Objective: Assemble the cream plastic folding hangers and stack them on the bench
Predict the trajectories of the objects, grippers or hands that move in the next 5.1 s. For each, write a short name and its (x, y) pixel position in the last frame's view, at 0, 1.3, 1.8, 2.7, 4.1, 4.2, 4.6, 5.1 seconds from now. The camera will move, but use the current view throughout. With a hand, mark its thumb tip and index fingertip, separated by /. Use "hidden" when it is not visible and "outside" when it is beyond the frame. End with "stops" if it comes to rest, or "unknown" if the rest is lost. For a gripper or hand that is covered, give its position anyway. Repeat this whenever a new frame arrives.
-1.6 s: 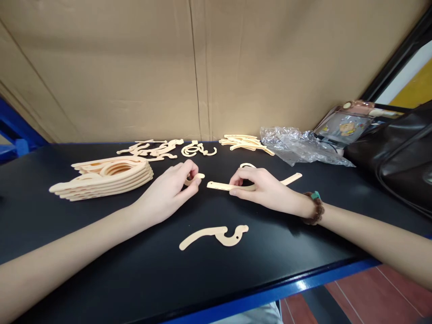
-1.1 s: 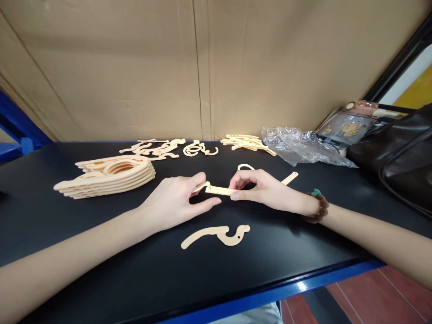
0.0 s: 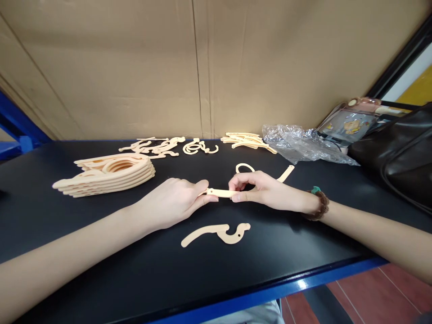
cream plastic folding hanger: (236, 193) (232, 194) (225, 185) (221, 183) (166, 184) (164, 184) (156, 200) (160, 193)
cream notched hanger arm: (201, 193) (156, 184) (200, 172) hidden hidden hidden hidden hidden
cream notched hanger arm: (217, 229) (217, 229) (217, 229) (217, 229) (238, 216) (238, 215) (255, 220) (256, 203)
left hand: (214, 196)/(197, 201) (201, 197)/(199, 203) (190, 181)/(207, 190) (190, 183)/(206, 185) (218, 209)/(202, 216) (211, 207)/(207, 213) (216, 213)/(227, 211) (224, 214)/(208, 213)
right hand: (231, 199)/(234, 198) (230, 201)/(228, 198) (231, 190)/(234, 184) (244, 177)/(237, 181) (236, 219)/(246, 210) (237, 213)/(247, 209) (241, 212)/(257, 200) (261, 196)/(248, 201)

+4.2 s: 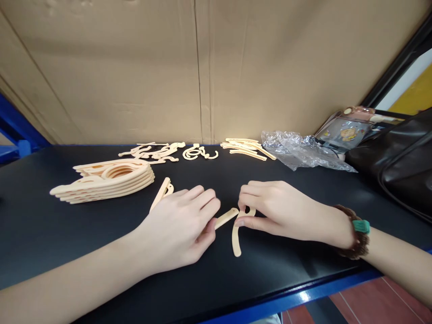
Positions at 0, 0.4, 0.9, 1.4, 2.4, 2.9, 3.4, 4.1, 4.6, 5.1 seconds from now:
cream plastic folding hanger: (164, 192) (155, 209) (159, 201) (154, 201) (153, 201) (152, 201) (160, 200) stops
cream notched hanger arm: (238, 223) (255, 229) (256, 211) (251, 206) (236, 204) (233, 210) (234, 215) (233, 207) (234, 211) (236, 215)
left hand: (211, 216)/(207, 221) (216, 222)/(227, 219) (224, 223)/(208, 222) (223, 223)/(204, 227) (221, 221)/(206, 227) (221, 218)/(207, 223) (223, 218)/(212, 219) (218, 211)/(226, 206) (220, 212)/(225, 210) (224, 215)/(226, 215)
right hand: (237, 222)/(247, 217) (241, 221)/(257, 209) (261, 204)/(248, 210) (250, 209)/(238, 203) (238, 207)/(248, 217) (235, 217)/(244, 232) (232, 223)/(248, 230) (233, 214)/(241, 223) (232, 221)/(240, 222) (230, 231)/(239, 219)

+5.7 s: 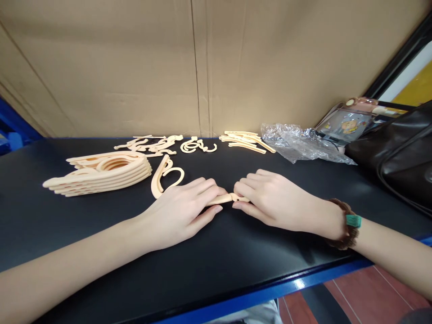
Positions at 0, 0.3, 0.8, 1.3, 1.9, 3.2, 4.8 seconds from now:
cream plastic folding hanger: (162, 191) (212, 200) (217, 199) (217, 196) (234, 207) (214, 208) hidden
left hand: (218, 205)/(225, 201) (216, 204)/(225, 199) (204, 203)/(228, 197) (204, 197)/(222, 182) (211, 198)/(224, 185) (216, 220)/(196, 202) unknown
right hand: (234, 205)/(243, 203) (250, 189)/(254, 193) (255, 188)/(241, 187) (258, 192)/(248, 196) (261, 184)/(247, 182) (237, 216)/(231, 205) (234, 213)/(230, 209)

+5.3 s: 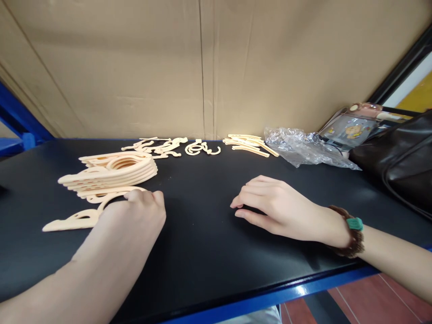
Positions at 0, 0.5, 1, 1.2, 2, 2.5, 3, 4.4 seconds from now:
cream plastic hanger hook: hidden hidden hidden hidden (218, 120) (253, 183) (242, 176) (235, 193)
right hand: (239, 214)/(235, 211) (240, 215)/(234, 212) (240, 217)/(236, 214) (242, 217)/(237, 215) (245, 219)/(241, 217) (252, 184)/(244, 170) (251, 177)/(259, 184) (243, 195)/(236, 195)

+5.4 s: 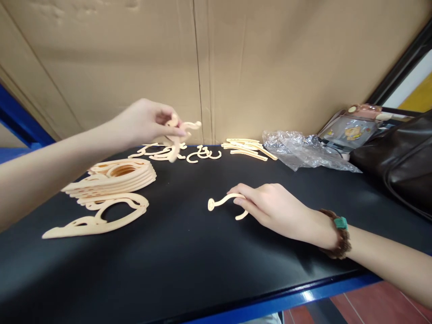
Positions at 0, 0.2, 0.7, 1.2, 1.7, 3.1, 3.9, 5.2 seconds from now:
cream plastic hanger hook: (234, 196) (243, 184) (243, 195) (244, 195) (245, 203) stops
pair of cream notched hanger arms: (177, 135) (203, 191) (204, 214) (204, 214) (204, 214) (204, 214) (204, 214) (227, 222)
cream curved hanger link: hidden hidden hidden hidden hidden (216, 181) (211, 183) (206, 198)
cream curved hanger link: hidden hidden hidden hidden (243, 152) (228, 172) (235, 173) (245, 168)
left hand: (188, 134)/(175, 135) (218, 185)/(208, 182) (181, 150)/(178, 142) (168, 153)/(170, 148) unknown
right hand: (238, 198)/(233, 197) (246, 187)/(245, 190) (243, 195)/(241, 193) (243, 195)/(241, 192) (250, 159)/(248, 152) (245, 180)/(241, 179) (251, 176)/(243, 175) (236, 196)/(233, 193)

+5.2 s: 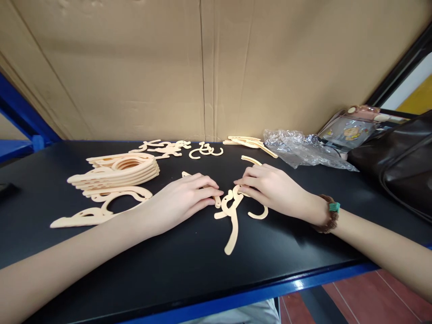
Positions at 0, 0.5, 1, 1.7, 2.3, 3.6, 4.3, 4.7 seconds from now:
cream plastic hanger hook: (262, 212) (268, 204) (259, 173) (242, 173) (238, 183) (237, 194) (233, 215) (235, 218)
cream curved hanger link: (211, 191) (209, 191) (199, 190) (202, 196) (207, 206) (204, 208) (177, 189) (175, 188)
left hand: (215, 201)/(222, 198) (219, 204)/(218, 203) (220, 193)/(218, 200) (223, 201)/(209, 206) (227, 214)/(205, 215) (224, 213)/(200, 218) (219, 229)/(203, 237) (216, 230)/(203, 238)
right hand: (239, 189)/(236, 187) (261, 191)/(260, 194) (263, 173)/(263, 175) (246, 176)/(246, 175) (240, 183)/(240, 181) (233, 199)/(242, 193) (234, 214)/(236, 224) (232, 217)/(238, 226)

